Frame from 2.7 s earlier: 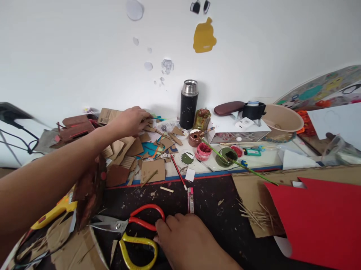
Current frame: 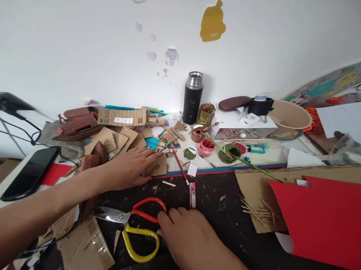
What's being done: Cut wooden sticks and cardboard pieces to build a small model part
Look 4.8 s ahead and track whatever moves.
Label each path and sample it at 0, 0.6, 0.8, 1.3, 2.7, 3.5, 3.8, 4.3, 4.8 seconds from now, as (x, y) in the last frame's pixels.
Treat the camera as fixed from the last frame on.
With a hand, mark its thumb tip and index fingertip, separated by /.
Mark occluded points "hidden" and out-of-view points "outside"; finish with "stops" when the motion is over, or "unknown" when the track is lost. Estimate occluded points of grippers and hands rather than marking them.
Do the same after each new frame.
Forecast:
long cardboard piece with white label: (122, 117) (122, 117) (122, 117) (132, 117) (125, 120) stops
small corrugated cardboard piece: (130, 157) (130, 157) (130, 157) (130, 157) (137, 150) (140, 150) (140, 153) hidden hidden
left hand: (148, 175)/(163, 155) (132, 142)/(149, 135) (132, 139)/(147, 137) (128, 131)/(135, 132) (130, 133)/(134, 134) (149, 138)/(146, 138) (151, 150)/(151, 147) (152, 157)/(154, 156) (148, 152)/(146, 155)

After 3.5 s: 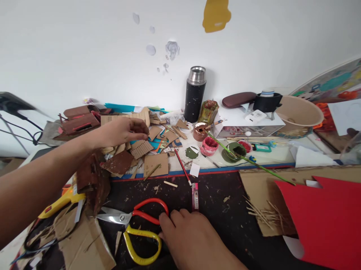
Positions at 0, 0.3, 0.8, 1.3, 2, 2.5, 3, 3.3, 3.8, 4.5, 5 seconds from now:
square cardboard piece with a green stick on it: (156, 165) (156, 165) (156, 165) (156, 165) (159, 165) (160, 164) (160, 162) (166, 151) (238, 123) stops
left hand: (150, 137)/(147, 137) (152, 150)/(153, 147) (153, 157)/(155, 155) (149, 151)/(147, 155) (154, 176)/(161, 155) (154, 172)/(163, 155) (153, 167)/(165, 154) (163, 159)/(174, 139) (226, 129)/(256, 114) (230, 128)/(259, 115) (231, 125)/(261, 113)

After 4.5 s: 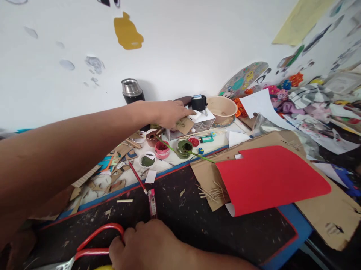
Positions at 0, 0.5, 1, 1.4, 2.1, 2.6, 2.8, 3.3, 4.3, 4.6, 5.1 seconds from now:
narrow cardboard strip: hidden hidden hidden hidden hidden hidden hidden hidden (66, 201) (81, 205) (88, 190)
left hand: (176, 129)/(196, 114) (176, 126)/(197, 112) (177, 120)/(196, 105) (135, 119)/(137, 120) (93, 158)/(111, 145) (103, 157)/(110, 151) (103, 144)/(110, 142) (113, 138)/(112, 138) (72, 185)/(78, 179) (57, 196)/(68, 188) (63, 193)/(64, 195)
right hand: (119, 257)/(120, 249) (118, 258)/(119, 247) (118, 258)/(119, 246) (121, 260)/(119, 242) (124, 262)/(123, 249) (125, 260)/(124, 248) (123, 261)/(123, 248) (124, 260)/(123, 248) (106, 238)/(106, 242) (97, 212)/(108, 216) (108, 188)/(117, 194)

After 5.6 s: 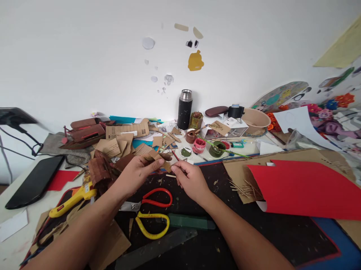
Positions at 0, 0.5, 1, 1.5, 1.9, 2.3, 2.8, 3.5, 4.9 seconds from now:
narrow cardboard strip: (162, 163) (163, 157) (167, 160) (167, 166) (166, 166) (166, 167) (166, 166) (156, 157) (125, 135)
left hand: (166, 160)/(165, 165) (161, 160)/(168, 154) (163, 167)/(172, 157) (166, 174)/(165, 175) (166, 170)/(165, 172) (166, 168)/(164, 171) (165, 168)/(163, 172) (159, 159)/(155, 164) (126, 137)/(121, 146)
right hand: (172, 166)/(171, 173) (171, 165)/(172, 173) (172, 165)/(174, 170) (171, 167)/(173, 171) (173, 164)/(174, 169) (173, 163)/(174, 167) (172, 166)/(174, 170) (172, 168)/(171, 172) (149, 225)/(144, 205)

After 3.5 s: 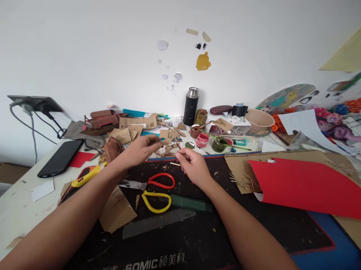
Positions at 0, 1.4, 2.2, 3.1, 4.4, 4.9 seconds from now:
red and yellow handled scissors: (147, 188) (145, 187) (149, 172) (169, 157) (172, 163) (169, 166)
narrow cardboard strip: (162, 143) (139, 120) (122, 109) (160, 130) (154, 127) (156, 129)
left hand: (165, 144)/(161, 149) (140, 121)/(134, 129) (125, 114)/(118, 119) (160, 136)/(158, 139) (156, 131)/(147, 138) (158, 134)/(148, 141)
right hand: (176, 154)/(175, 158) (153, 199)/(149, 184) (154, 185)/(153, 178) (167, 161)/(168, 161) (165, 166)/(158, 160) (156, 174)/(156, 163)

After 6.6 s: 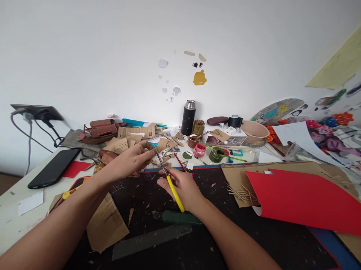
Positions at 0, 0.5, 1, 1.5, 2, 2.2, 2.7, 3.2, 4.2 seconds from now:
narrow cardboard strip: (160, 148) (160, 149) (159, 149) (159, 149) (159, 150) (160, 151) (161, 153) (161, 153) (155, 157)
right hand: (156, 183)/(157, 176) (156, 182)/(158, 178) (157, 181)/(159, 177) (157, 183)/(158, 176) (157, 182)/(159, 179) (158, 181)/(160, 181) (164, 181)/(164, 184) (164, 180)/(164, 183) (164, 177)/(165, 182)

